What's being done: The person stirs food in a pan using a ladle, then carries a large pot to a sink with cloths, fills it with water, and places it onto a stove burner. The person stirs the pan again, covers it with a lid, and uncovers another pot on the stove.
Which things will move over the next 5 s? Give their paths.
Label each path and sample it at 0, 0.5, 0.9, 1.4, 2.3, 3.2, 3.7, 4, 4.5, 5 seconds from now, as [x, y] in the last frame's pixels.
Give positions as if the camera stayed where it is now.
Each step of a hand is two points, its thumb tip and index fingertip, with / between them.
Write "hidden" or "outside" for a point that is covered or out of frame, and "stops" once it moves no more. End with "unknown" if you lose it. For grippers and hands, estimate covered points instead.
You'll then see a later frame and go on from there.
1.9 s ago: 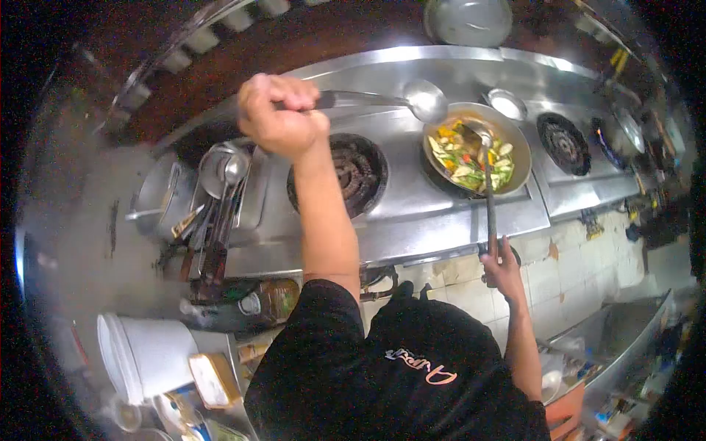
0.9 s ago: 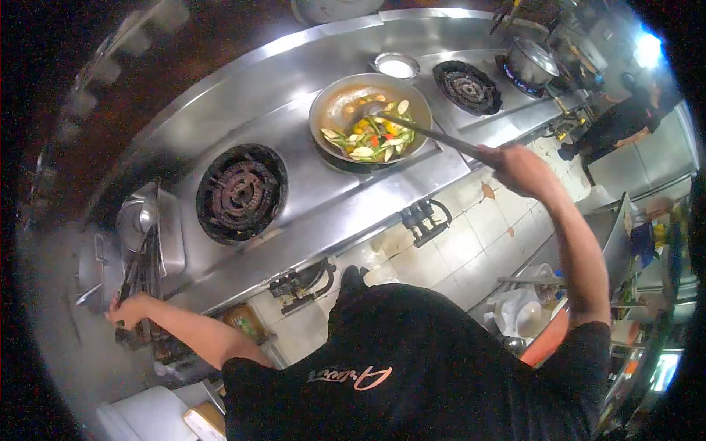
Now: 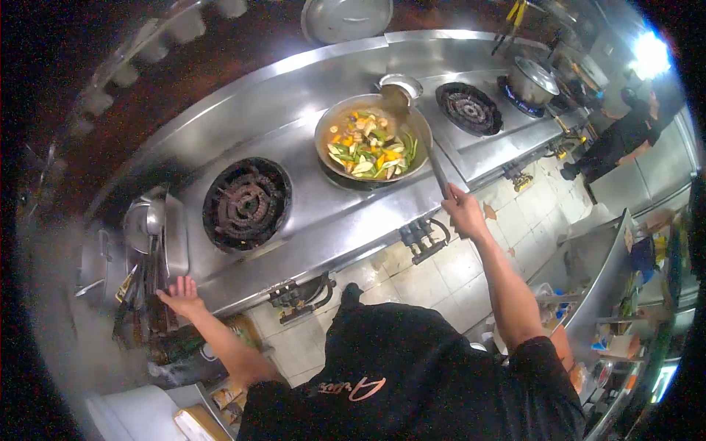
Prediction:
long wooden-handled wok ladle: [426, 146] [446, 166] [440, 177] [417, 171] [432, 165] [412, 172] [406, 176] [396, 179] [428, 181] [433, 156]
left hand: [156, 291]/[171, 285] [195, 268]/[200, 267] [250, 230]/[251, 229] [262, 226]/[263, 226] [295, 236]/[296, 236] [328, 252]/[330, 250] [346, 258]/[347, 256] [351, 264]/[352, 263] [348, 265]/[346, 265] [337, 266]/[336, 265]
right hand: [445, 203]/[448, 189] [519, 221]/[504, 192] [507, 246]/[502, 217] [466, 242]/[465, 218] [450, 222]/[455, 202] [467, 226]/[460, 203] [439, 242]/[441, 215] [433, 239]/[431, 216] [464, 248]/[466, 225] [448, 208]/[451, 191]

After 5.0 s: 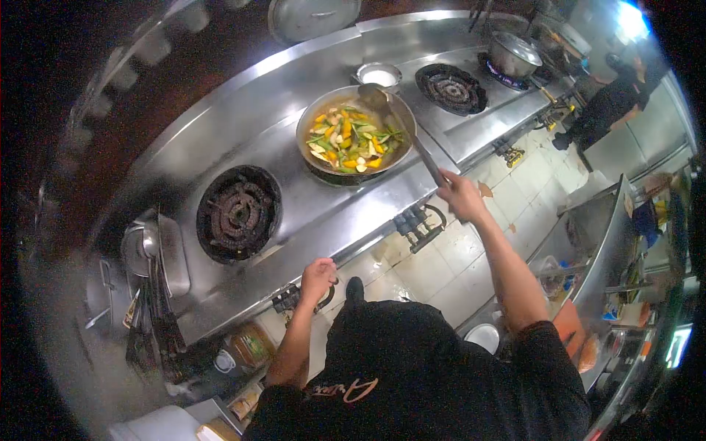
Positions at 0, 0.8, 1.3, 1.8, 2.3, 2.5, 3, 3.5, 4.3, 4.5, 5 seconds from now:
long wooden-handled wok ladle: [416, 142] [407, 160] [397, 150] [390, 170] [399, 185] [374, 188] [385, 189] [406, 187] [429, 163] [419, 175] [408, 160]
left hand: [334, 266]/[333, 264] [345, 255]/[344, 253] [344, 265]/[343, 262] [359, 263]/[357, 260] [357, 271]/[353, 268] [353, 271]/[351, 267] [350, 270]/[347, 269] [348, 267]/[345, 264] [354, 282]/[353, 279] [350, 318]/[349, 319] [358, 347]/[357, 347]
right hand: [438, 194]/[439, 176] [454, 219]/[448, 192] [449, 193]/[435, 173] [436, 226]/[431, 203] [447, 262]/[447, 231] [421, 262]/[421, 238] [427, 265]/[427, 237] [450, 260]/[448, 231] [478, 221]/[476, 196] [475, 228]/[469, 206] [468, 208]/[463, 188]

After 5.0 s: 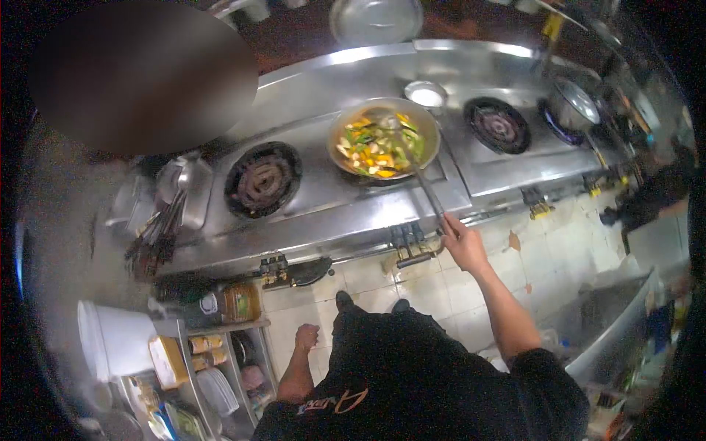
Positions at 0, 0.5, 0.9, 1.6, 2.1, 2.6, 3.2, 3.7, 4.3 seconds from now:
long wooden-handled wok ladle: [420, 178] [409, 157] [425, 169] stops
long steel serving spoon: [119, 219] [119, 219] [119, 219] [119, 219] [119, 219] [119, 219] [98, 204] [118, 204] [149, 203]
left hand: [319, 334]/[319, 334] [305, 347]/[305, 347] [263, 372]/[266, 370] [148, 283]/[154, 280] [142, 248]/[144, 244] [99, 233]/[101, 235] [90, 198]/[90, 195] [93, 206]/[91, 201] [150, 241]/[151, 235]
right hand: [451, 237]/[453, 214] [421, 211]/[425, 186] [261, 313]/[255, 294] [218, 289]/[224, 280] [183, 219]/[187, 233] [191, 198]/[189, 205] [195, 202]/[198, 210] [211, 206]/[214, 212] [239, 237]/[241, 239]

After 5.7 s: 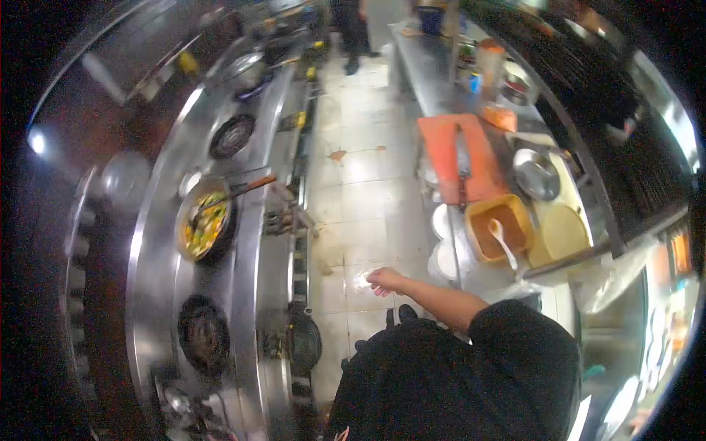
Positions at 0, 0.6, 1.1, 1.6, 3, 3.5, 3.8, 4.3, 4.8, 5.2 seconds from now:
cream towel: hidden hidden hidden hidden [458, 15] [461, 24] [452, 24] [452, 32] [372, 16] [305, 62]
crumpled beige cloth: hidden hidden hidden hidden [408, 32] [408, 32] [408, 32] [408, 32] [421, 40] [412, 34]
left hand: [205, 423]/[203, 421] [214, 436]/[219, 435] [212, 436]/[209, 438] [165, 414]/[146, 418] [322, 50]/[322, 47] [336, 38]/[336, 37] [366, 29]/[371, 28] [397, 33]/[400, 30] [417, 39]/[424, 37] [416, 25]/[421, 35]
right hand: [366, 280]/[370, 283] [359, 297]/[362, 297] [330, 322]/[333, 320] [340, 292]/[346, 293] [455, 30]/[464, 26] [447, 38]/[456, 30] [441, 31]/[450, 29] [435, 38]/[440, 36] [364, 16]/[369, 12] [304, 57]/[294, 67]

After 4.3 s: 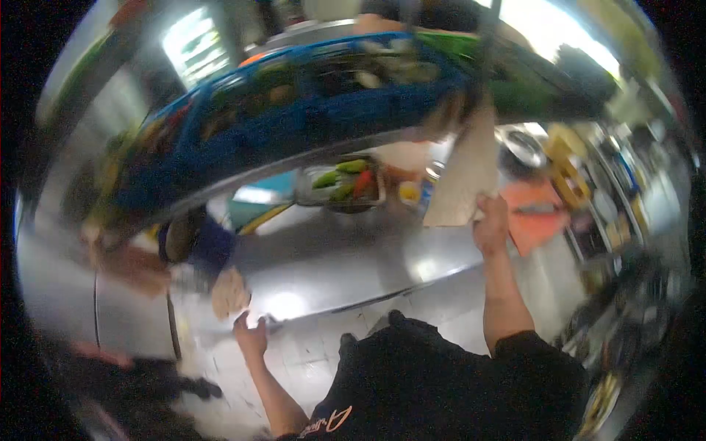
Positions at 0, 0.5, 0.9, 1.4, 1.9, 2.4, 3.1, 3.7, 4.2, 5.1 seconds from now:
large aluminium stock pot: [670, 291] [670, 291] [670, 291] [670, 291] [670, 291] [670, 291] [670, 291] [670, 291] [671, 291] [683, 275]
cream towel: [466, 171] [532, 327] [583, 381] [592, 350] [621, 311] [646, 294] [657, 300] [676, 299] [668, 301] [680, 293]
crumpled beige cloth: [231, 293] [257, 272] [391, 269] [537, 274] [601, 252] [630, 258] [654, 268] [680, 254] [679, 274] hidden
left hand: [262, 320]/[246, 314] [257, 280]/[247, 265] [360, 259]/[397, 249] [533, 258]/[540, 258] [600, 250]/[599, 252] [630, 259]/[628, 259] [655, 267]/[654, 269] [683, 251]/[681, 254] [683, 270]/[680, 272] unknown
right hand: [473, 207]/[469, 197] [535, 346]/[565, 318] [580, 389]/[591, 385] [593, 363]/[595, 345] [626, 317]/[622, 314] [648, 295]/[646, 296] [658, 297]/[656, 309] [677, 294]/[676, 304] [670, 302]/[668, 305] [683, 298]/[681, 300]

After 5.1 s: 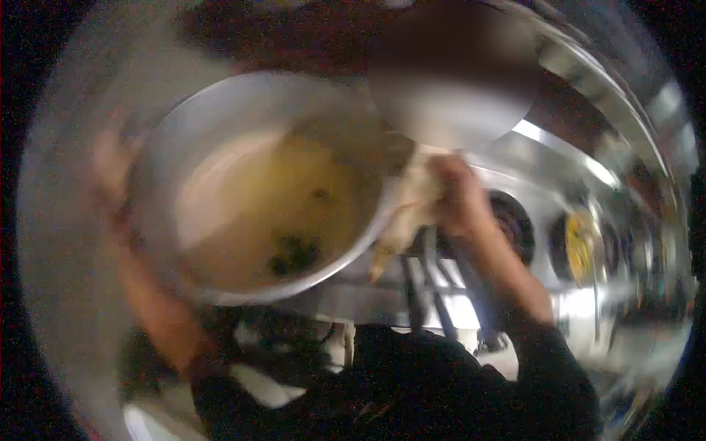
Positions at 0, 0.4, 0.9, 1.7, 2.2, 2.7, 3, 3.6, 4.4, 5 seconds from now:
large aluminium stock pot: [265, 187] [580, 273] [620, 373] [633, 380] [640, 363] [653, 347] [656, 340] [660, 345] [652, 377] hidden
cream towel: [414, 198] [630, 292] [630, 401] [619, 421] [634, 396] [650, 374] [654, 365] [658, 364] [650, 387] hidden
crumpled beige cloth: [116, 160] [380, 223] [677, 303] [661, 340] [660, 330] [667, 319] [669, 313] [671, 325] hidden hidden
right hand: [434, 161]/[420, 164] [652, 294]/[634, 261] [642, 398]/[640, 391] [620, 426]/[621, 422] [634, 399]/[634, 397] [651, 376]/[650, 374] [654, 366]/[654, 364] [658, 366]/[657, 365] [650, 386]/[649, 387] unknown

